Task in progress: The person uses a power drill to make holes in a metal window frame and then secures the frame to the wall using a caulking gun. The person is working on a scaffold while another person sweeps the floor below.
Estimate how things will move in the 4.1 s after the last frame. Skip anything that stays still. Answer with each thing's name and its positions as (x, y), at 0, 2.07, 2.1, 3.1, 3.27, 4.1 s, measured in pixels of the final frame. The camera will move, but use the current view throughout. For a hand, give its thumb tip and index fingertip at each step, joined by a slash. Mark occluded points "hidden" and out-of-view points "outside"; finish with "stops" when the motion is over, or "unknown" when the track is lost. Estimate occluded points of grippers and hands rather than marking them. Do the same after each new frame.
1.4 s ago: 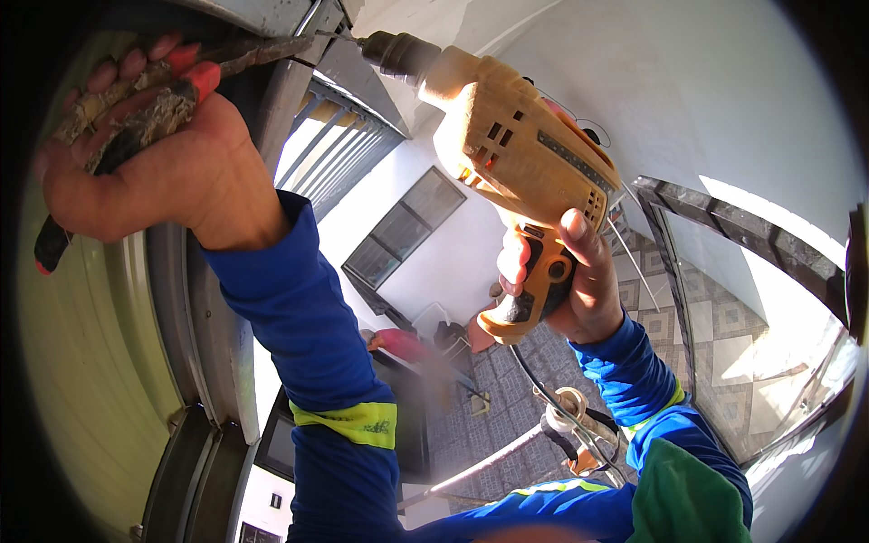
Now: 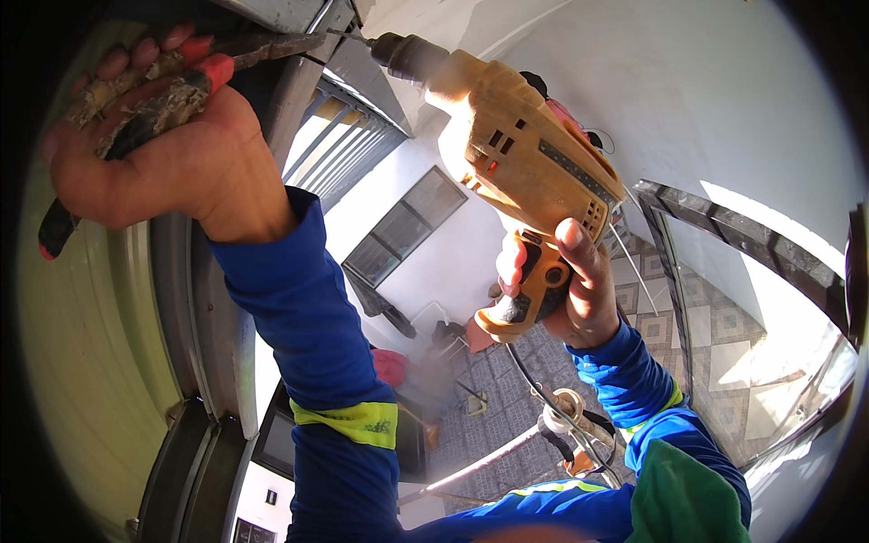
right hand: (551, 230)/(522, 228) (585, 212)/(528, 224) (587, 210)/(530, 222) (568, 222)/(520, 224) (576, 217)/(523, 223) (572, 222)/(525, 225)

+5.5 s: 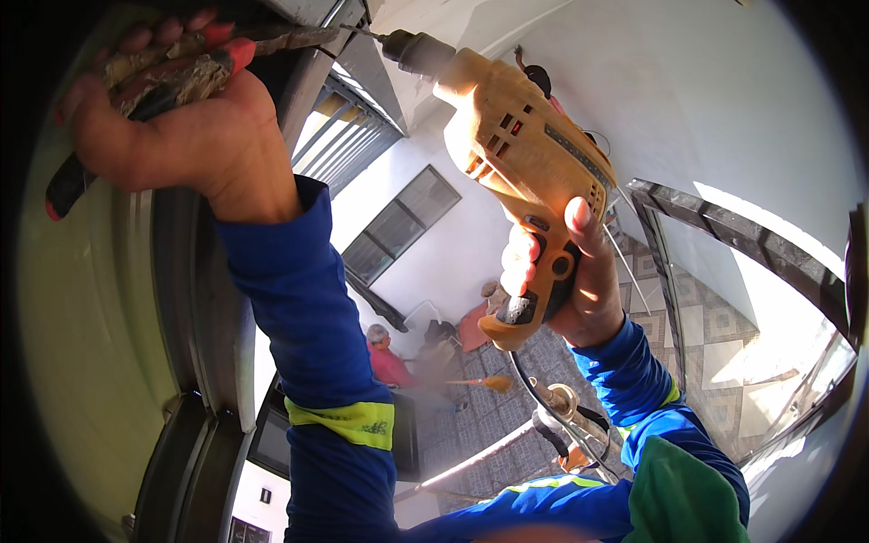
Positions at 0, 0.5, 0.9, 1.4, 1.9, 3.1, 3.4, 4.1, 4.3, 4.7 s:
right hand: (579, 197)/(528, 223) (567, 208)/(523, 226) (566, 212)/(525, 225) (547, 223)/(513, 230) (570, 206)/(517, 226) (566, 208)/(516, 219) (573, 205)/(514, 222) (582, 203)/(513, 212) (574, 206)/(521, 216) (576, 204)/(522, 215)

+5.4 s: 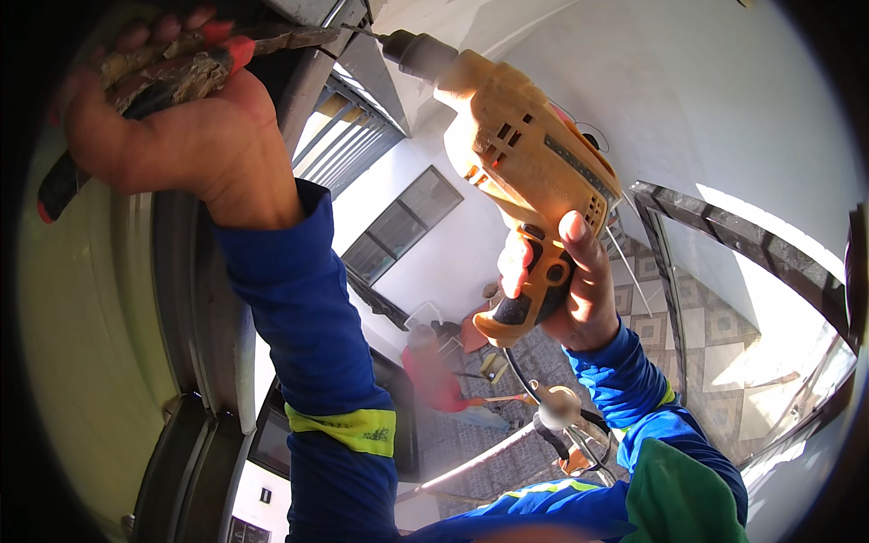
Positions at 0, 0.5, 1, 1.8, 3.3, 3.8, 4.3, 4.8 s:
right hand: (564, 220)/(521, 227) (573, 212)/(523, 225) (572, 212)/(524, 226) (574, 211)/(521, 224) (563, 223)/(520, 226) (555, 224)/(516, 229) (551, 233)/(519, 227) (562, 222)/(515, 233)

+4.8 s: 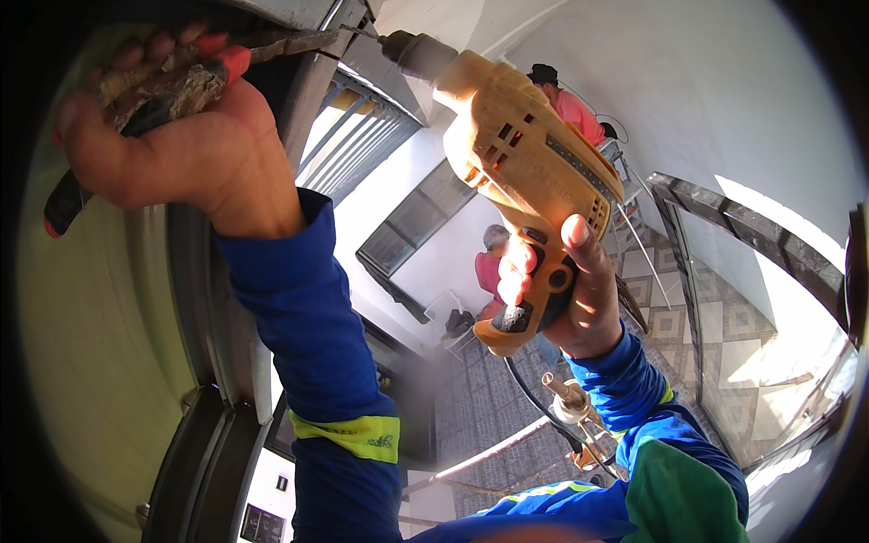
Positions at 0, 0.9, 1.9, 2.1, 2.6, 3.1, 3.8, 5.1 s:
left hand: (75, 134)/(120, 64) (74, 132)/(119, 63) (74, 127)/(125, 56) (73, 127)/(125, 55) (74, 129)/(119, 61) (74, 128)/(120, 61) (72, 100)/(114, 35) unknown
right hand: (572, 219)/(525, 229) (574, 217)/(534, 230) (578, 216)/(533, 229) (577, 216)/(532, 229) (580, 214)/(535, 226) (572, 219)/(533, 222) (578, 225)/(525, 227) (560, 233)/(531, 210)

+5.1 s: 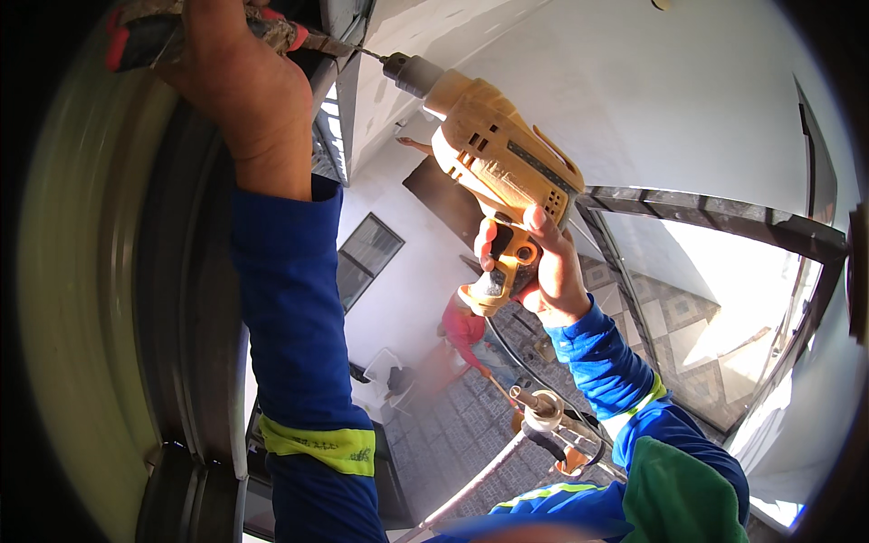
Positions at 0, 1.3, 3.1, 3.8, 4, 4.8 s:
yellow power drill: (497, 157) (619, 257) (597, 279) (506, 178) (501, 175) (488, 169)
red and black handled pliers: (244, 30) (224, 73) (237, 38) (221, 40) (220, 42) (207, 48)
left hand: outside (168, 76)/(145, 49) (174, 5)/outside outside outside (142, 16)/outside
right hand: (523, 213)/(492, 204) (638, 305)/(607, 293) (631, 336)/(586, 308) (528, 237)/(510, 232) (519, 239)/(502, 234) (516, 229)/(482, 227)

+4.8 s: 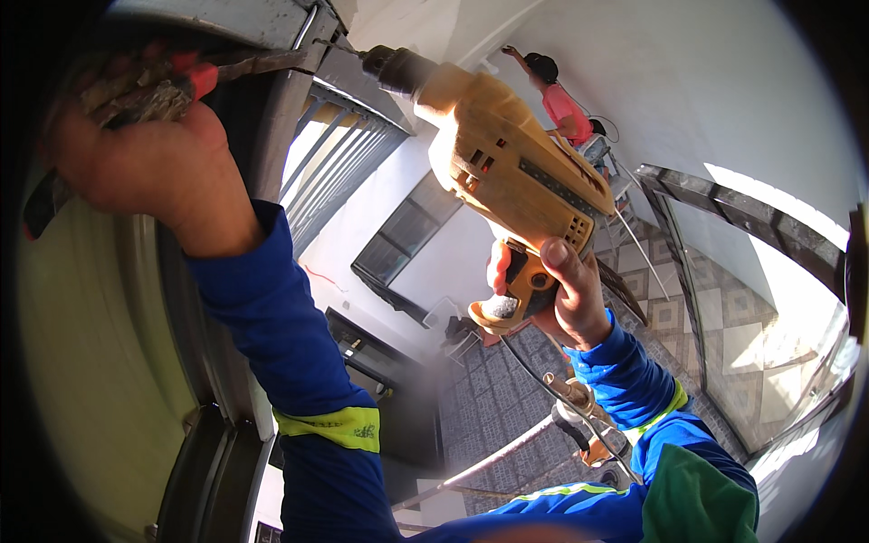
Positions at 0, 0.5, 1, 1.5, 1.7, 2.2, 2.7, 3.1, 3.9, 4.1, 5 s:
yellow power drill: (511, 167) (511, 163) (506, 154) (504, 156) (504, 156) (505, 157) (509, 148) (509, 146) (509, 147) (508, 152) (479, 136)
red and black handled pliers: (166, 88) (165, 90) (169, 84) (172, 78) (176, 74) (178, 71) (179, 65) (180, 63) (180, 65) (182, 65) hidden
left hand: (82, 107)/(123, 45) (73, 116)/(113, 45) (76, 108)/(117, 49) (75, 106)/(111, 47) (73, 108)/(109, 47) (78, 102)/(109, 53) (80, 100)/(105, 56) (79, 101)/(103, 60) stops
right hand: (537, 246)/(502, 235) (541, 241)/(505, 234) (565, 202)/(502, 215) (535, 224)/(505, 230) (539, 227)/(512, 233) (538, 230)/(509, 239) (561, 213)/(509, 230) (567, 208)/(507, 229) (566, 209)/(515, 228) (554, 224)/(507, 227) (538, 194)/(482, 204)

